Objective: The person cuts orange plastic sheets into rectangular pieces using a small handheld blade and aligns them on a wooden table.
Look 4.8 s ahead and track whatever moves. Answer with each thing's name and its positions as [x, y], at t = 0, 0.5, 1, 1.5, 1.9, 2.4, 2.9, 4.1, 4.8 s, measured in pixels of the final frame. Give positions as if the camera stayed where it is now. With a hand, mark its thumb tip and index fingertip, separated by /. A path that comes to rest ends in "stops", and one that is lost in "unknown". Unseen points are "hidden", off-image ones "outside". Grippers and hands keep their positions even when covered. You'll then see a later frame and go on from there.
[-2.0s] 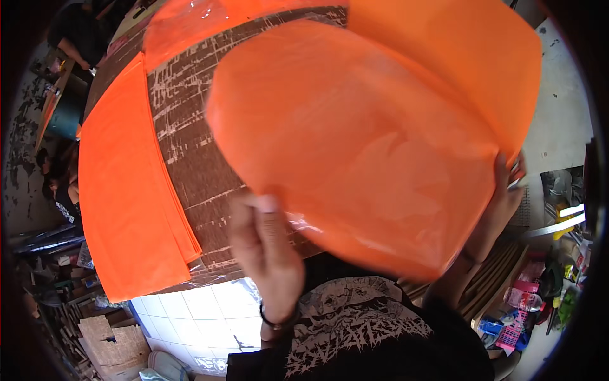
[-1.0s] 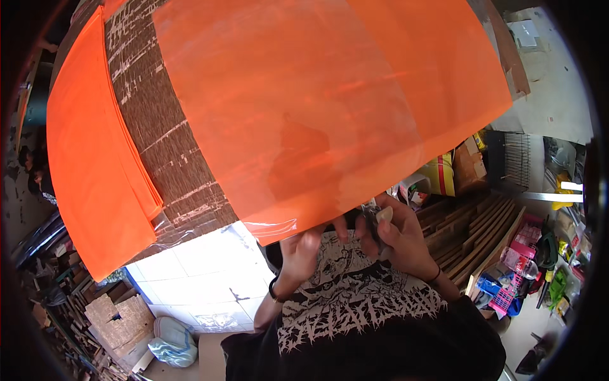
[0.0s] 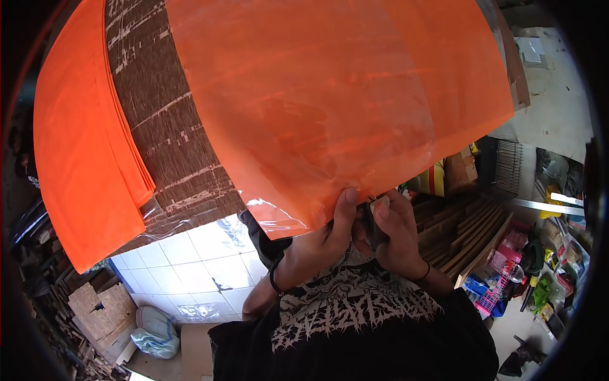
orange rectangular sheet: [357, 95] [358, 94] [359, 68] [282, 15] outside stops
small metal stapler: [374, 221] [373, 221] [509, 164] [530, 75] [496, 25] [529, 36] hidden hidden hidden
clear plastic sheet: [295, 105] [297, 105] [290, 70] [162, 34] [148, 25] stops
clear plastic sheet: hidden hidden hidden hidden hidden hidden hidden [524, 18] [520, 42]
left hand: [349, 189]/[360, 194] [355, 191]/[369, 193] [333, 197]/[344, 196] [122, 225]/[149, 189] [273, 324]/[264, 292] [474, 28]/[472, 7] unknown
right hand: [378, 202]/[357, 186] [375, 199]/[357, 186] [502, 140]/[489, 134] [508, 54]/[512, 59] [481, 17]/[488, 18] [520, 28]/[526, 21] unknown

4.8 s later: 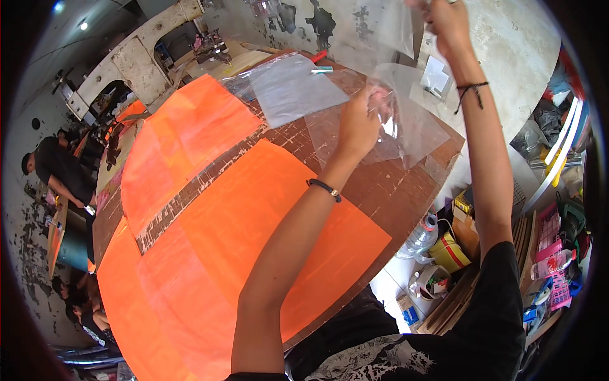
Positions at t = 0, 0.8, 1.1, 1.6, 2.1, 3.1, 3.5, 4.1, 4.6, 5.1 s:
orange rectangular sheet: [233, 243] [233, 243] [233, 243] [233, 243] [233, 243] [238, 255] [231, 250] [227, 241] stops
small metal stapler: hidden hidden [325, 260] [362, 258] [370, 247] [360, 132] [366, 135] stops
clear plastic sheet: [186, 295] [186, 295] [186, 295] [186, 295] [186, 295] [186, 295] [171, 290] [173, 280] stops
clear plastic sheet: [385, 24] [299, 146] [264, 201] [291, 243] [286, 242] [299, 236] [296, 228] [295, 221] stops
clear plastic sheet: [404, 114] [357, 133] stops
left hand: [375, 97]/[380, 90] [279, 127]/[305, 148] [235, 160]/[244, 156] [259, 220]/[244, 187] [281, 195]/[265, 162] [264, 140]/[264, 140] [259, 130]/[260, 136] [254, 128]/[258, 123] [253, 124]/[257, 123] [254, 128]/[255, 127]
right hand: outside outside [321, 250]/[311, 242] [351, 261]/[349, 240] [359, 245]/[367, 233] [346, 145]/[358, 124] [269, 152]/[275, 143] [266, 146]/[271, 144] [265, 139]/[270, 138] [266, 141]/[269, 140]

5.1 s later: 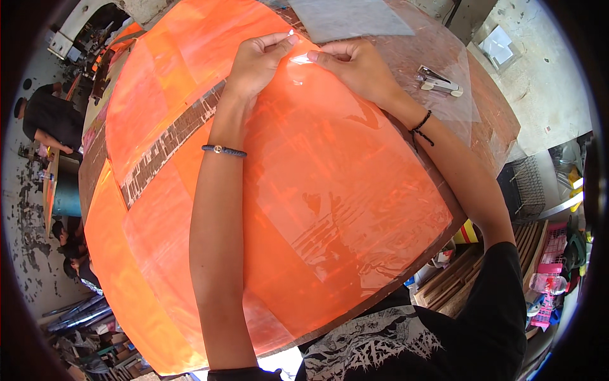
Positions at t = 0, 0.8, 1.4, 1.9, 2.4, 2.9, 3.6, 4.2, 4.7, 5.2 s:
orange rectangular sheet: [249, 195] [250, 196] [260, 202] [269, 215] [277, 219] [275, 222] [267, 223] [194, 227] [242, 247] [248, 262]
clear plastic sheet: [171, 252] [174, 257] [175, 257] [177, 259] [182, 262] [181, 262] [179, 262] [166, 274] [167, 285] [194, 280]
clear plastic sheet: [338, 167] [340, 166] [346, 171] [341, 182] [344, 191] [343, 191] [342, 191] [335, 172] [338, 187] [347, 209]
left hand: [296, 36]/[293, 37] [299, 31]/[294, 27] [300, 36]/[294, 30] [292, 34]/[286, 28] [289, 31]/[282, 25] [291, 34]/[284, 28] [292, 36]/[286, 30] [297, 40]/[293, 33] [286, 32]/[274, 26] [370, 378]/[372, 356]
right hand: [312, 56]/[313, 56] [314, 55]/[315, 56] [338, 87]/[343, 85] [442, 223]/[443, 226] [444, 219]/[438, 226] [442, 218]/[438, 224] [444, 213]/[438, 218] [443, 209]/[439, 217] [441, 204]/[437, 212] [445, 239]/[438, 245]

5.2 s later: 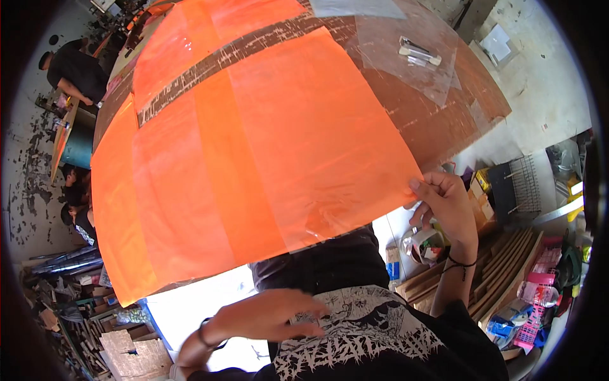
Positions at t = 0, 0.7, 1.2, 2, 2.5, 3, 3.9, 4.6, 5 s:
orange rectangular sheet: [224, 157] [228, 174] [223, 162] [221, 154] [225, 166] [229, 168] [223, 165] [224, 165] [225, 171]
small metal stapler: [419, 52] [419, 52] [419, 52] [419, 52] [419, 52] [419, 52] [419, 52] [479, 83] [374, 264]
clear plastic sheet: [319, 133] [317, 149] [314, 140] [314, 137] [316, 139] [319, 142] [318, 136] [318, 149] [318, 160]
left hand: [321, 328]/[328, 303] [324, 227]/[336, 223] [321, 230]/[331, 227] [321, 235]/[337, 236] [326, 231]/[338, 228] [327, 230]/[336, 228] [348, 238]/[355, 231] [339, 231]/[356, 227] [336, 233]/[352, 233]
right hand: [414, 177]/[408, 188] [411, 178]/[406, 190] [408, 184]/[402, 194] [413, 187]/[404, 199] [414, 185]/[406, 197] [415, 185]/[406, 196] [447, 51]/[445, 47] [488, 62]/[473, 70] [385, 244]/[364, 246]

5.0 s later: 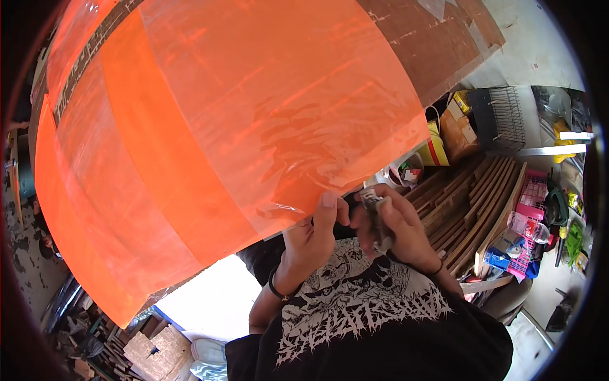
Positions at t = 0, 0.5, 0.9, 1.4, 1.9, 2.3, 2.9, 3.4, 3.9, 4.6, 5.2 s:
orange rectangular sheet: [150, 143] [152, 144] [152, 150] [155, 153] [159, 154] [153, 149] [125, 150] [122, 141] [126, 104] [156, 132] [125, 9]
small metal stapler: [376, 219] [373, 213] [373, 213] [372, 211] [371, 211] [466, 167] outside outside [478, 57] [490, 148] [458, 120]
clear plastic sheet: [100, 176] [105, 180] [105, 185] [108, 185] [109, 188] [101, 183] [81, 207] [76, 202] [65, 94] [89, 63] hidden
clear plastic sheet: [281, 90] [283, 98] [283, 101] [282, 101] [283, 103] [287, 92] [248, 87] [233, 76] [247, 230] [282, 188] [198, 115]
left hand: [325, 191]/[344, 185] [329, 184]/[347, 190] [332, 184]/[348, 193] [335, 182]/[348, 183] [339, 186]/[350, 184] [329, 206]/[342, 220] [243, 271]/[280, 250] [158, 266]/[178, 240] [91, 241]/[97, 216] [34, 191]/[42, 167] unknown
right hand: [390, 195]/[359, 196] [378, 183]/[353, 183] [373, 179]/[355, 190] [367, 180]/[349, 181] [366, 180]/[349, 177] [482, 137]/[430, 111] outside outside [451, 33]/[454, 41] [471, 122]/[474, 125] [435, 91]/[434, 101]

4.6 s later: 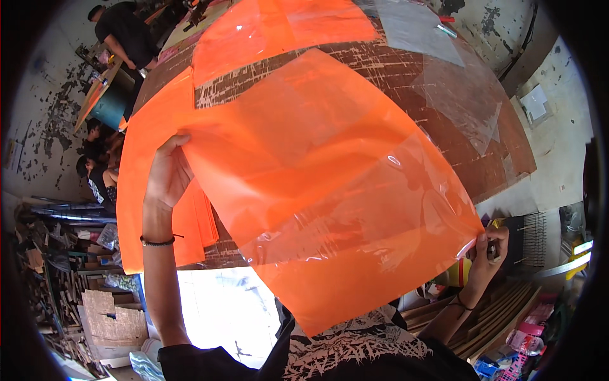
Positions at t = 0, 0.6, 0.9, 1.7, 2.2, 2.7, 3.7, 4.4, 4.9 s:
orange rectangular sheet: [319, 167] [322, 87] [350, 97] [351, 126] [332, 134] [330, 133] [331, 136] [338, 136] [322, 137]
small metal stapler: [492, 250] [470, 225] [470, 231] [459, 255] [373, 284] [374, 281] [374, 281] [419, 260] [441, 113]
clear plastic sheet: [300, 105] [310, 44] [341, 71] hidden hidden hidden hidden [346, 92] [329, 83]
clear plastic sheet: [366, 224] [335, 172] [351, 168] [355, 196] [349, 199] [350, 198] [348, 203] [340, 209] [316, 215]
left hand: [182, 127]/[196, 120] [198, 57]/[206, 55] [275, 300]/[292, 276] [351, 253]/[368, 252] [358, 259]/[365, 267] [361, 263]/[367, 264] [362, 263]/[371, 263] [303, 273]/[308, 256] [312, 281]/[318, 262]
right hand: [482, 230]/[485, 233] [461, 204]/[458, 211] [458, 209]/[457, 215] [467, 242]/[459, 236] [392, 267]/[366, 264] [388, 258]/[366, 257] [388, 261]/[375, 259] [402, 255]/[415, 239] [419, 113]/[423, 114]

